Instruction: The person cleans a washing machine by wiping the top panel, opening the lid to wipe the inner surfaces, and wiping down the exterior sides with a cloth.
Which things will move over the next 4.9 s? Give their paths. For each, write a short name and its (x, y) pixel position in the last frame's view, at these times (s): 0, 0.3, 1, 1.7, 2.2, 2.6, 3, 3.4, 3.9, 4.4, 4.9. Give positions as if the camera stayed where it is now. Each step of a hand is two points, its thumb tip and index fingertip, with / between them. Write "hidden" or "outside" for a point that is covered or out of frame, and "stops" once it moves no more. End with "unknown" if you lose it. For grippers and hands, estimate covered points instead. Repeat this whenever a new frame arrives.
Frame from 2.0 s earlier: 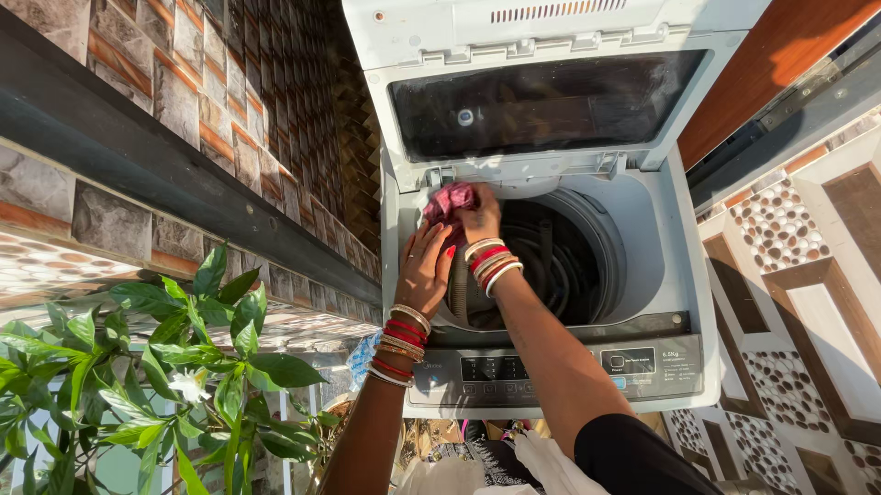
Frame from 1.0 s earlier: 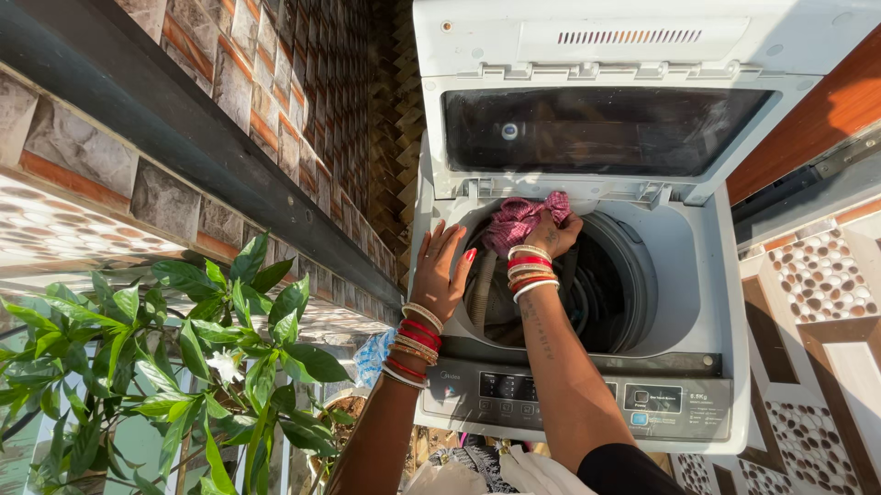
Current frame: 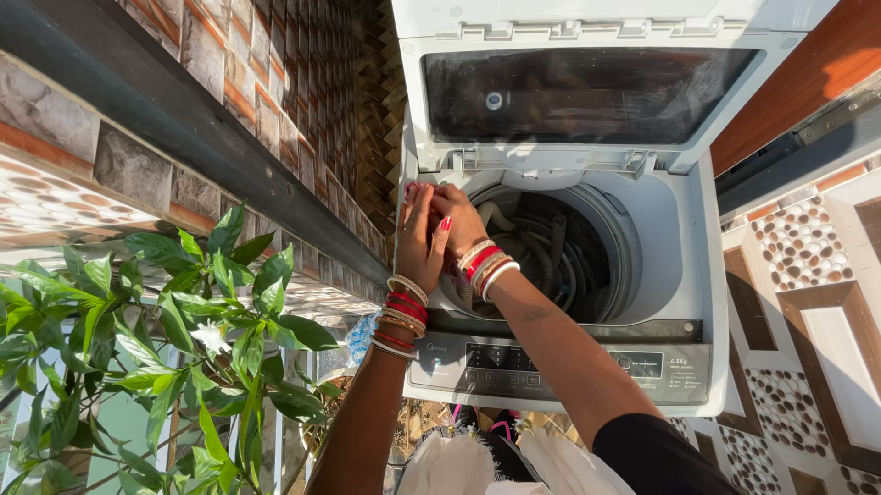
pink checkered cloth: (438, 220) (455, 302) (467, 333) (509, 333) (693, 299) (703, 331) (713, 222) (710, 238) (682, 221) (472, 187) (450, 274)
left hand: (445, 220)/(427, 186) (417, 224)/(412, 196) (422, 255)/(410, 223) (428, 261)/(423, 232) (430, 264)/(423, 235) (439, 266)/(429, 239) (437, 261)/(425, 232) (444, 266)/(425, 235) (451, 267)/(426, 233) (439, 267)/(418, 232) (416, 271)/(406, 234)
right hand: (431, 216)/(423, 197) (430, 274)/(417, 246) (433, 362)/(421, 335) (472, 380)/(453, 366) (683, 355)/(676, 352) (673, 386)/(660, 366) (659, 255)/(659, 228) (653, 250)/(652, 245) (660, 222)/(676, 208) (453, 199)/(471, 171) (435, 321)/(421, 297)

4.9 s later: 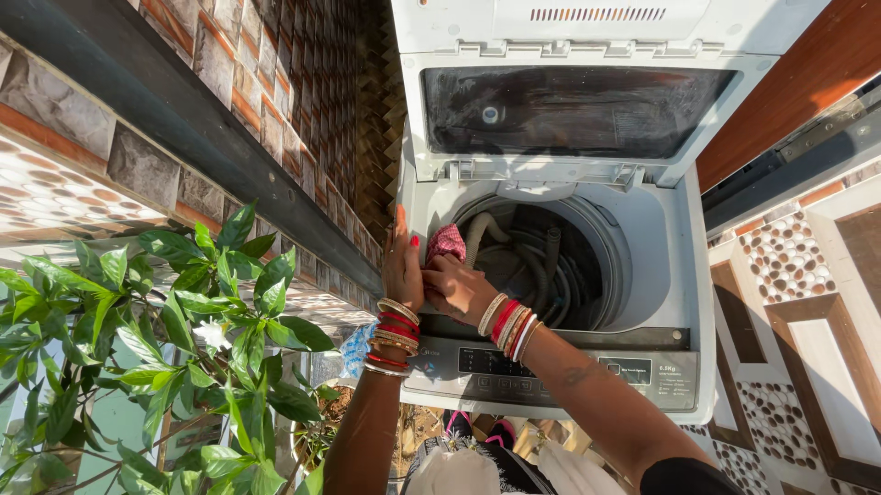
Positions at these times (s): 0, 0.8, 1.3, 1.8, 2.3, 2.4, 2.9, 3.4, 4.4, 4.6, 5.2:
pink checkered cloth: (446, 249) (483, 310) (682, 397) (477, 363) (601, 384) (670, 406) (437, 357) (691, 367) (785, 86) (810, 140) (737, 316)
washing machine lid with glass window: (573, 99) (573, 99) (573, 99) (573, 99) (573, 99) (573, 99) (573, 99) (573, 99) (568, 86) (577, 109) (562, 210)
left hand: (414, 241)/(404, 209) (417, 273)/(427, 244) (475, 311)/(485, 292) (431, 315)/(437, 275) (408, 351)/(395, 312) (403, 355)/(389, 311) (365, 341)/(364, 296) (541, 379)/(542, 349) (392, 52)/(369, 24) (368, 96)/(372, 69) (405, 260)/(388, 232)
right hand: (433, 294)/(419, 271) (466, 359)/(466, 350) (667, 396)/(671, 355) (415, 399)/(426, 358) (558, 388)/(583, 353) (632, 389)/(666, 360) (368, 398)/(385, 346) (679, 344)/(728, 329) (849, 46)/(836, 22) (862, 110)/(858, 64) (778, 284)/(764, 266)

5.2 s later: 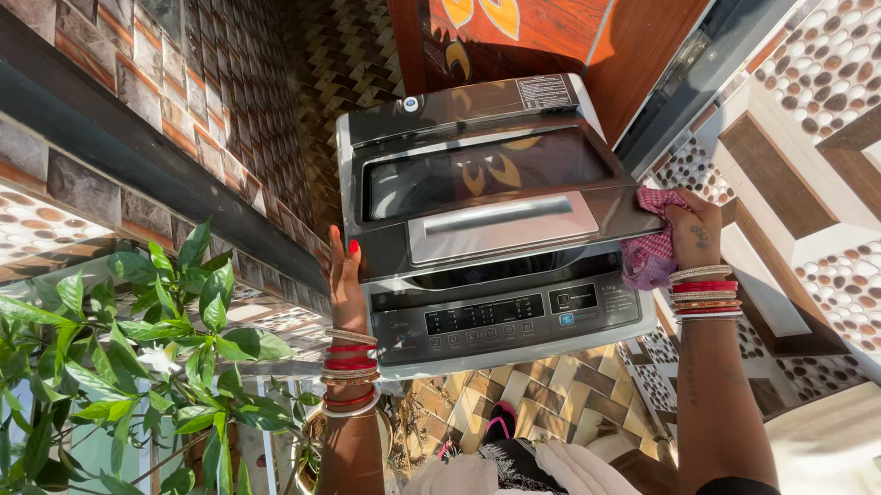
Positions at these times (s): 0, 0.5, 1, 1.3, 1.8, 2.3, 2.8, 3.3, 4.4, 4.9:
pink checkered cloth: (652, 241) (633, 272) (605, 253) (596, 227) (535, 199) (388, 284) (546, 311) (447, 363) (508, 449) (581, 428)
washing machine lid with glass window: (490, 184) (488, 200) (490, 217) (490, 217) (490, 217) (490, 217) (490, 217) (490, 217) hidden hidden
left hand: (353, 252)/(335, 231) (356, 270)/(340, 250) (408, 274)/(380, 248) (418, 270)/(387, 245) (410, 279)/(376, 255) (334, 321)/(307, 299) (371, 356)/(359, 325) (370, 372)/(352, 340) (410, 470)/(391, 449) (443, 472)/(427, 456)
right hand: (675, 205)/(662, 192) (643, 241)/(645, 227) (607, 231)/(626, 220) (597, 213)/(615, 194) (502, 185)/(529, 158) (353, 322)/(340, 292) (508, 294)/(522, 275) (413, 376)/(412, 337) (471, 438)/(482, 424) (576, 422)/(610, 429)

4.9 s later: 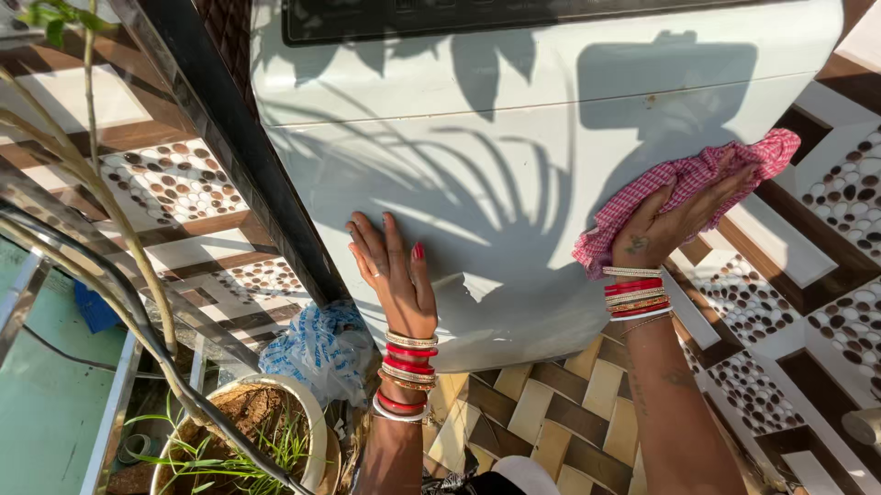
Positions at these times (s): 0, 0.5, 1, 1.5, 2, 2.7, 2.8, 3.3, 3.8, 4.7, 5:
pink checkered cloth: (681, 193) (433, 273) (531, 191) (374, 299) (391, 290) (400, 315) (398, 283) (406, 333) (460, 301) (528, 371) (517, 355)
left hand: (415, 252)/(385, 212) (376, 292)/(352, 259) (354, 307)/(325, 269) (325, 337)/(290, 321) (324, 338)/(305, 317) (329, 333)/(300, 314) (324, 332)/(297, 313) (365, 331)/(321, 318) (403, 350)/(371, 323) (496, 361)/(498, 357) (504, 355)/(506, 356)
right hand: (674, 177)/(747, 173) (395, 306)/(387, 281) (495, 201)/(540, 152) (355, 344)/(330, 321) (370, 318)/(352, 286) (380, 339)/(356, 320) (373, 314)/(351, 280) (375, 378)/(358, 357) (436, 327)/(423, 306) (560, 355)/(566, 335) (526, 367)/(547, 345)

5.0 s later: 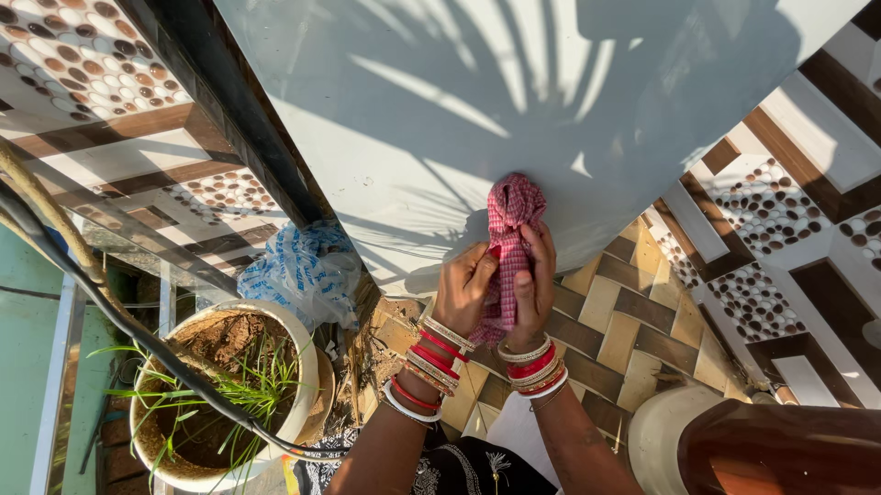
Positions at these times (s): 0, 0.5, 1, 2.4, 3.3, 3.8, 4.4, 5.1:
pink checkered cloth: (511, 247) (648, 113) (705, 137) (740, 65) (574, 214) (566, 231) (422, 322) (338, 338)
left hand: (494, 251)/(496, 253) (482, 226)/(483, 190) (439, 226)/(407, 186) (437, 245)/(416, 204) (470, 298)/(449, 259) (384, 309)/(331, 297) (349, 351)/(319, 331) (332, 317)/(293, 317)
right hand: (523, 259)/(548, 230) (620, 132)/(663, 94) (680, 140)/(737, 110) (804, 26)/outside (554, 241)/(557, 213) (542, 242)/(583, 219) (405, 346)/(379, 336) (367, 332)/(348, 329)

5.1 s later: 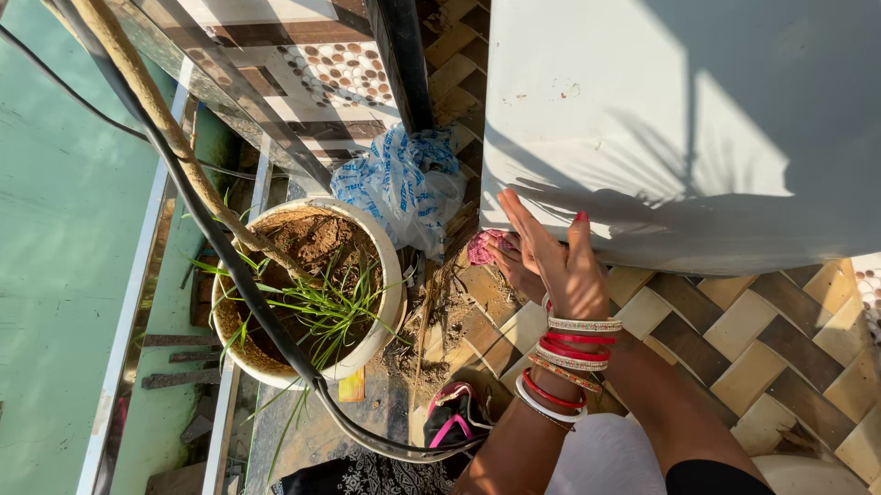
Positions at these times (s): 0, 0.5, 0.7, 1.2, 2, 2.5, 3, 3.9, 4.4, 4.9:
pink checkered cloth: (489, 247) (560, 279) (630, 279) (664, 297) (695, 308) (824, 311) (823, 308) (826, 255) (707, 279) (529, 261)
left hand: (555, 223)/(495, 202) (506, 274)/(493, 260) (568, 268)/(538, 245) (638, 271)/(611, 234) (701, 297)/(670, 253) (702, 293)/(662, 253) (693, 292)/(656, 248) (677, 269)/(655, 221) (621, 270)/(595, 231) (514, 254)/(498, 237)
right hand: (524, 256)/(504, 243) (519, 294)/(509, 275) (588, 294)/(577, 277) (620, 311)/(608, 285) (737, 309)/(745, 315) (776, 306)/(833, 315) (816, 311)/(830, 307) (768, 274)/(831, 272) (677, 275)/(719, 273) (489, 281)/(478, 258)

